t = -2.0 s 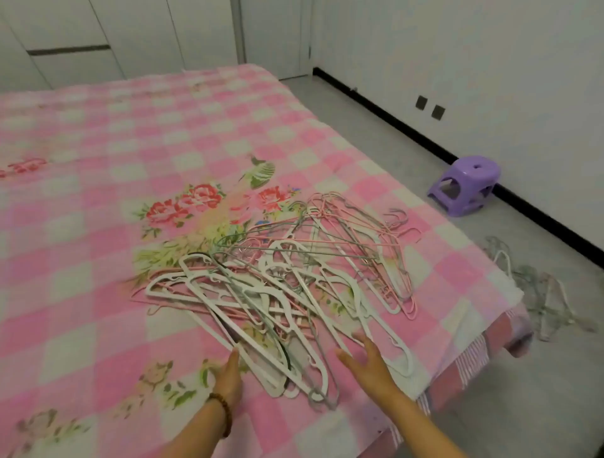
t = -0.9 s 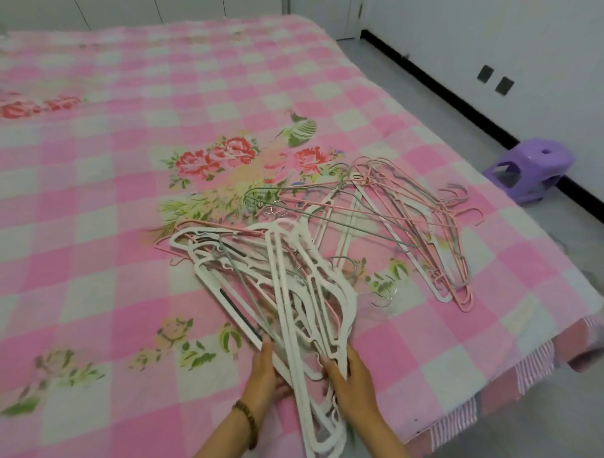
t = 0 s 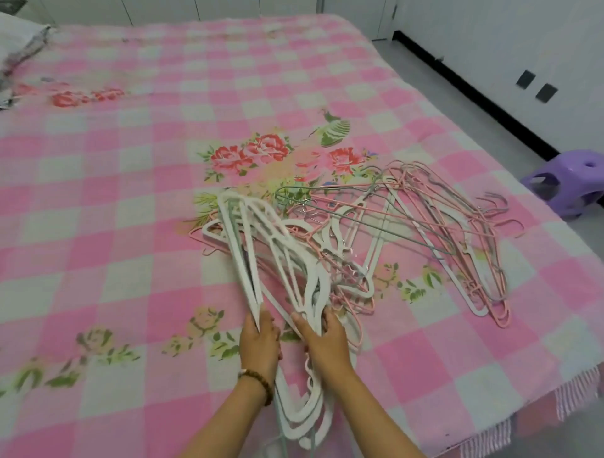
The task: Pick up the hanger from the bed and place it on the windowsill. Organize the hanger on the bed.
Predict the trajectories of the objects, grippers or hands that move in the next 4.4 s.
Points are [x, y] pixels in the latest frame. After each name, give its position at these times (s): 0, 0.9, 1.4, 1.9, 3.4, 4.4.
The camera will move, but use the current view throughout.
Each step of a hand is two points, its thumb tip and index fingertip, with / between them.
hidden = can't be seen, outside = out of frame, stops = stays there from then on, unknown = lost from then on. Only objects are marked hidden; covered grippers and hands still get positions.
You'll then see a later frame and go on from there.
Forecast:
bunch of white and grey hangers: [283, 307] [406, 255] hidden hidden hidden hidden
left hand: [262, 301]/[269, 308] [393, 234]/[385, 255] unknown
right hand: [291, 314]/[304, 299] [404, 301]/[423, 286] unknown

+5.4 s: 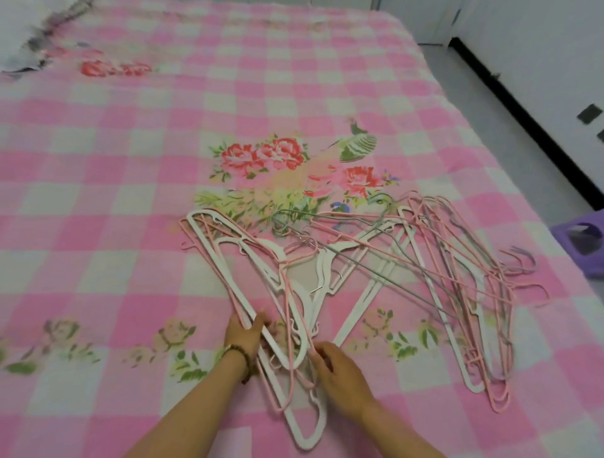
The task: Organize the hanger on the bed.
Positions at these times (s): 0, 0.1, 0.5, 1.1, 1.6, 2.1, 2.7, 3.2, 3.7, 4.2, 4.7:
bunch of white and pink hangers: [264, 302] [263, 306] [231, 325] [167, 352] [160, 365] [176, 327] [177, 314] [184, 323] [162, 339] [168, 359] [135, 375]
pair of white plastic hangers: [354, 274] [353, 277] [354, 297] [322, 329] [321, 326] [328, 327] [329, 319] [317, 304] [293, 297] stops
grey-green wire hanger: [377, 253] [377, 253] [377, 253] [377, 253] [377, 253] [377, 253] [377, 253] [320, 212] [322, 270] stops
left hand: [265, 310]/[254, 316] [260, 309]/[256, 315] [219, 319]/[229, 325] [161, 339]/[178, 336] [174, 324]/[152, 311] [266, 314]/[249, 277] [266, 319]/[260, 297] [267, 330]/[258, 321] [250, 323]/[240, 297] [169, 318]/[126, 304] [131, 335]/[121, 322]
right hand: [308, 352]/[306, 351] [328, 326]/[336, 323] [333, 332]/[365, 324] [258, 326]/[247, 345] [293, 312]/[287, 333] [278, 293]/[286, 269] [277, 283]/[277, 279] [286, 243]/[288, 235] [265, 306]/[255, 306] [253, 324]/[253, 347] [194, 341]/[202, 324]

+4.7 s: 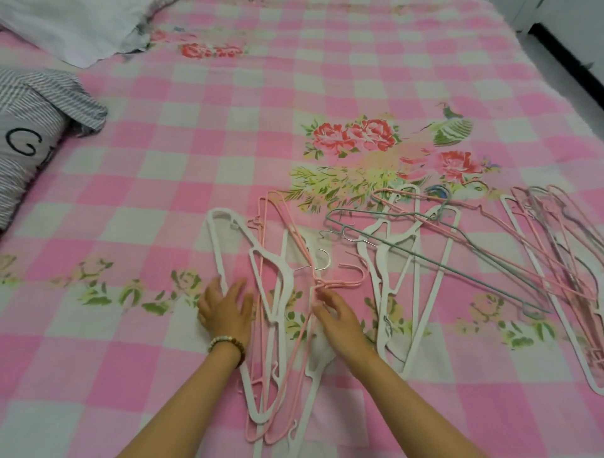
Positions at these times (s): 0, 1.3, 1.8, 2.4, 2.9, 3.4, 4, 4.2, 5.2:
bunch of white and pink hangers: [274, 321] [266, 311] [288, 305] [299, 317] [288, 309] [268, 294] [268, 280] [271, 311] [273, 317]
pair of white plastic hangers: [406, 274] [406, 274] [406, 274] [406, 274] [406, 274] [381, 256] [392, 251] [392, 255] [397, 252]
left hand: [248, 290]/[237, 277] [211, 277]/[228, 274] [257, 282]/[265, 274] [276, 309]/[274, 292] [270, 296]/[266, 300] [246, 273]/[256, 277] [233, 264]/[236, 256] [241, 277]/[241, 277] [334, 289]/[332, 287]
right hand: [313, 301]/[314, 288] [319, 311]/[315, 301] [324, 310]/[318, 302] [320, 332]/[326, 330] [301, 329]/[311, 315] [332, 326]/[351, 310] [352, 309]/[361, 313] [348, 320]/[363, 321] [360, 307]/[364, 301]

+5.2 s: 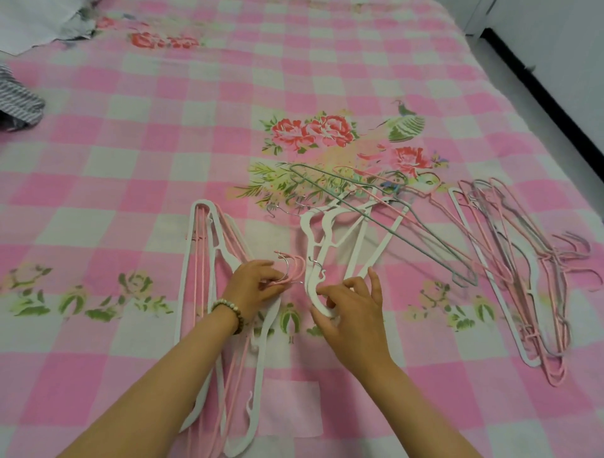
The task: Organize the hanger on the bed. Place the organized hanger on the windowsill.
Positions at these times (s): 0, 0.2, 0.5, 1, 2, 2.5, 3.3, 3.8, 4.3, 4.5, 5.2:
bunch of white and pink hangers: [222, 316] [216, 314] [211, 320] [209, 325] [212, 321] [203, 321] [228, 308] [253, 330] hidden hidden hidden
pair of white plastic hangers: [347, 246] [349, 247] [351, 253] [359, 259] [314, 224] [199, 307] [223, 293] [251, 326] hidden hidden hidden
left hand: [289, 284]/[288, 283] [260, 271]/[259, 258] [296, 297]/[299, 273] [298, 333]/[296, 331] [300, 235]/[307, 244] [174, 319]/[172, 308] [217, 312]/[207, 291] [246, 318]/[240, 313] outside unknown
right hand: [309, 301]/[316, 294] [312, 303]/[321, 298] [316, 317]/[324, 308] [343, 339]/[355, 323] [349, 308]/[343, 293] [206, 360]/[222, 322] [248, 330]/[265, 308] [264, 324]/[269, 322] outside unknown

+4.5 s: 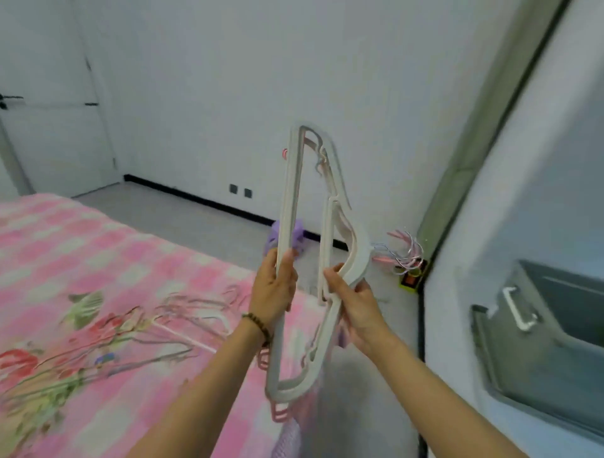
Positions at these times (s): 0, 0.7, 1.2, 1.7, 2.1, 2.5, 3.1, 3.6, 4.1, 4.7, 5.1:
bunch of white and pink hangers: [319, 264] outside outside outside outside outside hidden hidden hidden hidden hidden
pair of white plastic hangers: [319, 260] outside outside outside outside outside hidden hidden hidden hidden hidden
bunch of mostly pink wire hangers: [198, 321] [198, 321] [198, 321] [198, 321] [198, 321] [198, 321] [198, 321] [225, 330] [202, 305] [142, 345] [142, 339]
grey-green wire hanger: [104, 364] [104, 364] [104, 364] [104, 364] [104, 364] [104, 364] [104, 364] [104, 364] [104, 364] [104, 364] [109, 346]
pink wire hanger: [146, 339] [146, 339] [146, 339] [146, 339] [146, 339] [146, 339] [146, 339] [146, 339] [146, 339] [146, 339] [125, 335]
left hand: [288, 249]/[297, 258] outside outside outside outside/[580, 448] [444, 348]/[419, 325] [211, 335]/[191, 326] [215, 332]/[222, 347] [206, 308]/[208, 312] [135, 350]/[112, 374] [144, 344]/[106, 348]
right hand: [323, 273]/[329, 278] outside outside outside outside [465, 374]/[484, 364] [255, 319]/[264, 301] [239, 319]/[246, 319] [215, 298]/[217, 294] [160, 340]/[160, 326] [156, 341]/[156, 324]

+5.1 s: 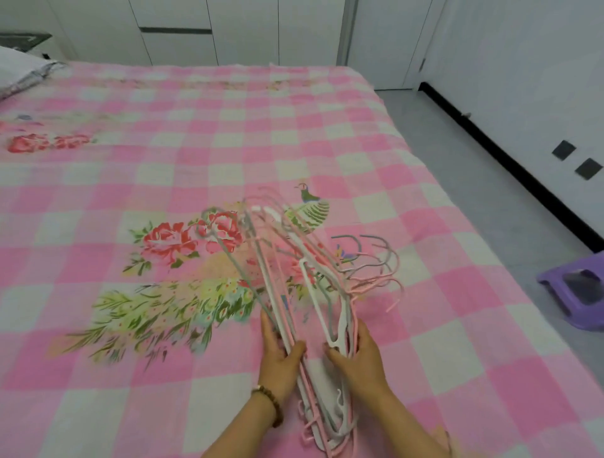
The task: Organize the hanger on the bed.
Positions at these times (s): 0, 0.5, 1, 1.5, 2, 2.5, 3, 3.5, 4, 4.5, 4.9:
bunch of mostly pink wire hangers: [311, 316] [345, 301] [370, 334] [359, 417] [399, 427] [389, 434] [328, 412] [295, 403] [297, 410] [293, 424] [286, 409]
grey-green wire hanger: [269, 302] [308, 268] [355, 301] [320, 367] [285, 415] [304, 371] [238, 292] [274, 369] [289, 424] [299, 391] [269, 416]
pink wire hanger: [293, 307] [329, 296] [369, 343] [350, 428] [299, 435] outside outside outside outside outside outside
left hand: [304, 340]/[265, 301] [347, 333]/[304, 282] [405, 369]/[348, 305] [333, 390]/[335, 409] [273, 423]/[254, 399] [288, 399]/[298, 395] [234, 351]/[239, 312] [251, 375]/[271, 355] [274, 429]/[266, 415] [277, 389]/[285, 392] [259, 416]/[245, 387]
right hand: [322, 347]/[338, 317] [367, 365]/[378, 319] [395, 413]/[405, 371] outside/[382, 448] [436, 448]/[432, 455] [428, 454]/outside [360, 422]/[354, 422] [358, 406]/[332, 413] [328, 446]/[327, 418] [330, 429]/[345, 387] [286, 443]/[303, 393]

